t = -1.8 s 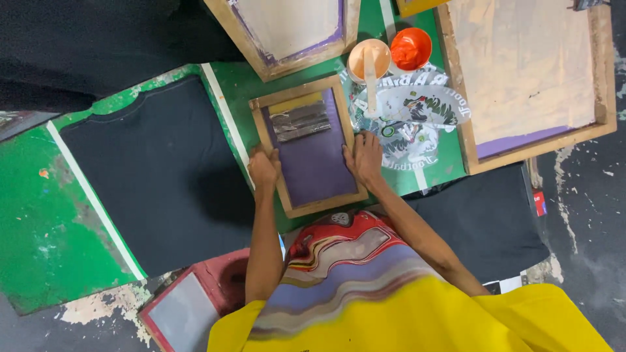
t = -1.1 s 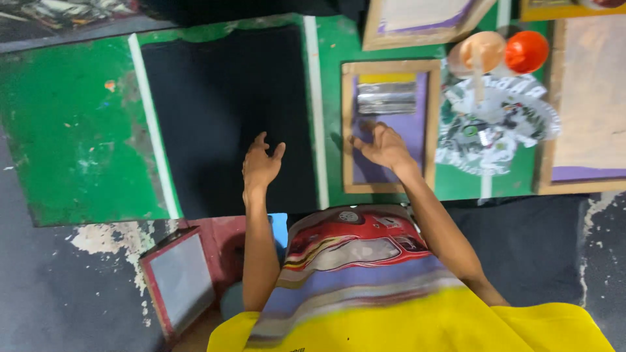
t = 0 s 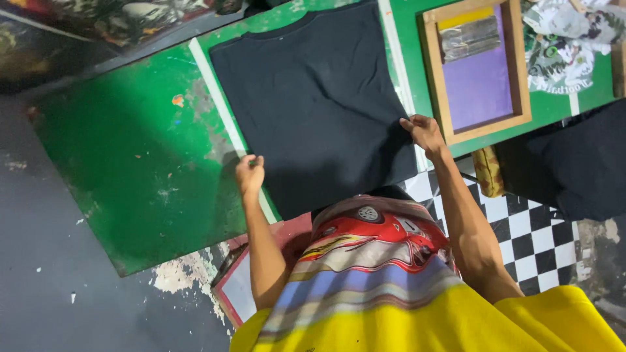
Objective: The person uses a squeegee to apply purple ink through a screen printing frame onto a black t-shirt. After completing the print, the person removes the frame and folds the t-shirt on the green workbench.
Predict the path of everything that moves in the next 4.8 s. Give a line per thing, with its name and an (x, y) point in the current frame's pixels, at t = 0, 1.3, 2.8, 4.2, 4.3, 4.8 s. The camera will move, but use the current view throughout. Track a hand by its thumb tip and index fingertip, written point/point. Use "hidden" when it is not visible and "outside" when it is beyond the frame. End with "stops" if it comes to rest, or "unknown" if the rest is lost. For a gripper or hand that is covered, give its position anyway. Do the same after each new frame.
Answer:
black t-shirt: (313, 112) outside (583, 256) (557, 288) (497, 294) (332, 332)
stack of black t-shirts: (585, 164) (585, 164) (555, 239) (514, 268) (462, 274) (327, 303)
left hand: (259, 156)/(255, 156) (624, 210)/(619, 209) (542, 237)/(538, 235) (515, 252)/(489, 233) (478, 254)/(456, 235) (333, 309)/(320, 291)
right hand: (400, 122)/(404, 127) outside (599, 247)/(610, 242) outside outside outside/(358, 340)

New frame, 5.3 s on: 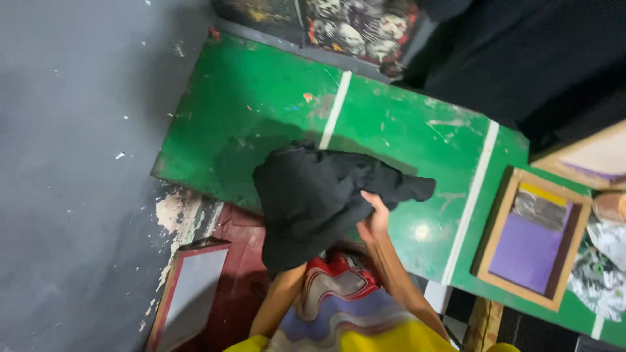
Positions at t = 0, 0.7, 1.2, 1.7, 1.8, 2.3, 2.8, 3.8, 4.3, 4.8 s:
black t-shirt: (323, 200) (230, 84) (240, 80) (232, 72) (235, 74) (238, 60) (289, 95) (440, 140) (468, 123) (468, 117)
stack of black t-shirts: (313, 207) (232, 99) (243, 98) (273, 76) stops
left hand: (311, 171)/(303, 169) (271, 156)/(272, 150) (271, 152)/(274, 154) (245, 118)/(255, 121) (236, 105)/(248, 110) (253, 118)/(267, 121) (294, 101)/(305, 100) (437, 152)/(428, 145) (461, 129)/(451, 119) (469, 119)/(470, 117)
right hand: (362, 192)/(357, 186) (263, 122)/(269, 116) (254, 107)/(265, 117) (256, 81)/(261, 91) (263, 88)/(268, 99) (260, 59)/(258, 64) (323, 137)/(325, 123) (458, 138)/(481, 113) (512, 122)/(510, 108) (475, 125)/(476, 117)

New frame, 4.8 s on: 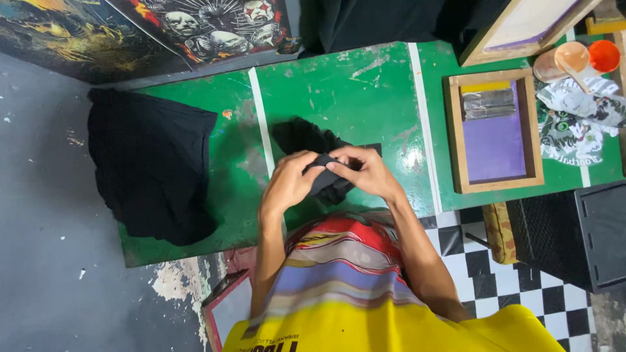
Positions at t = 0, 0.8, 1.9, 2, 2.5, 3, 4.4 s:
black t-shirt: (321, 164) (328, 148) (322, 160) (325, 157) (310, 159) (328, 166) (329, 151)
left hand: (322, 167)/(323, 161) (328, 164)/(324, 135) (315, 153)/(304, 123) (334, 180)/(324, 128) (283, 134)/(287, 127) (323, 169)/(322, 165) (315, 164)/(314, 157)
right hand: (332, 169)/(327, 161) (347, 168)/(350, 122) (340, 174)/(340, 178) (337, 175)/(339, 179) (345, 173)/(348, 178) (333, 177)/(335, 177) (358, 127)/(363, 133)

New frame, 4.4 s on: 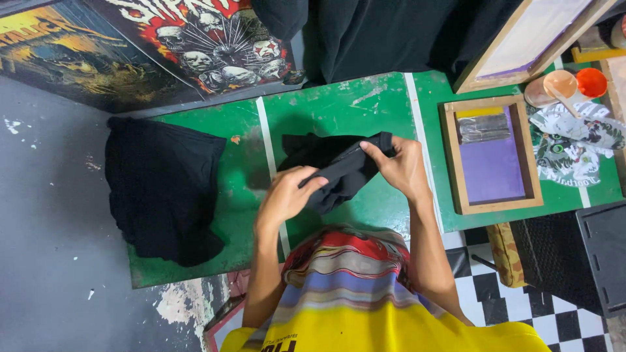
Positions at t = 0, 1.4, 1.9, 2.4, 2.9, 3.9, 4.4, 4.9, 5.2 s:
left hand: (324, 180)/(323, 174) (313, 172)/(305, 181) (334, 190)/(335, 198) (335, 181)/(317, 175) (328, 187)/(308, 181) (293, 204)/(270, 186) (288, 217)/(291, 190) (305, 206)/(293, 206) (316, 199)/(309, 189)
right hand: (364, 146)/(369, 152) (337, 177)/(341, 174) (323, 185)/(339, 187) (335, 179)/(354, 174) (344, 181)/(349, 185) (373, 205)/(369, 188) (333, 200)/(333, 206) (356, 187)/(354, 187) (340, 187)/(338, 179)

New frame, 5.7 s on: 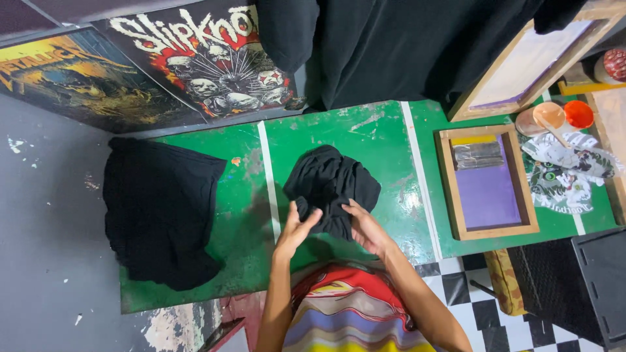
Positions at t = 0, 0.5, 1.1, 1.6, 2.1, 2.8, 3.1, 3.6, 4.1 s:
black t-shirt: (333, 191) (333, 187) (334, 184) (340, 184) (340, 182) (335, 172) stops
left hand: (318, 210)/(293, 202) (330, 220)/(313, 189) (330, 213)/(321, 187) (317, 210)/(309, 183) (294, 199)/(297, 189) (344, 213)/(341, 207) (335, 210)/(334, 209) (338, 210)/(338, 211) (350, 212)/(343, 208)
right hand: (337, 203)/(335, 193) (345, 199)/(341, 200) (354, 209)/(357, 200) (382, 189)/(379, 187) (390, 193)/(387, 194) (346, 215)/(341, 212) (346, 216)/(344, 216) (345, 214)/(347, 209) (353, 207)/(350, 201)

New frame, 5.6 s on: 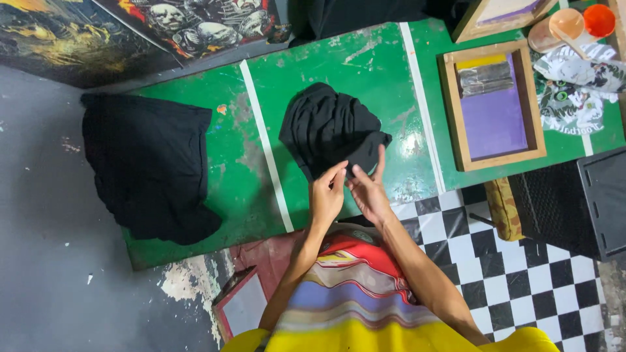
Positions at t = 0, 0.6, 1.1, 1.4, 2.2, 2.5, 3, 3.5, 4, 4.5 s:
black t-shirt: (333, 129) (329, 130) (333, 130) (336, 132) (331, 127) (331, 126) (338, 128) (340, 132) (351, 130) (345, 126)
left hand: (342, 171)/(347, 159) (345, 180)/(338, 156) (342, 184)/(341, 166) (335, 187)/(335, 180) (329, 180)/(332, 169) (325, 180)/(327, 168) (311, 158)/(316, 152) (323, 154)/(326, 161) (326, 163)/(329, 163) (333, 146)/(338, 147)
right hand: (357, 169)/(381, 151) (363, 157)/(368, 148) (376, 148)/(380, 140) (371, 151)/(376, 145) (353, 170)/(345, 153) (347, 170)/(339, 157) (364, 167)/(364, 167) (370, 154)/(366, 153) (387, 106)/(386, 102) (343, 145)/(337, 130)

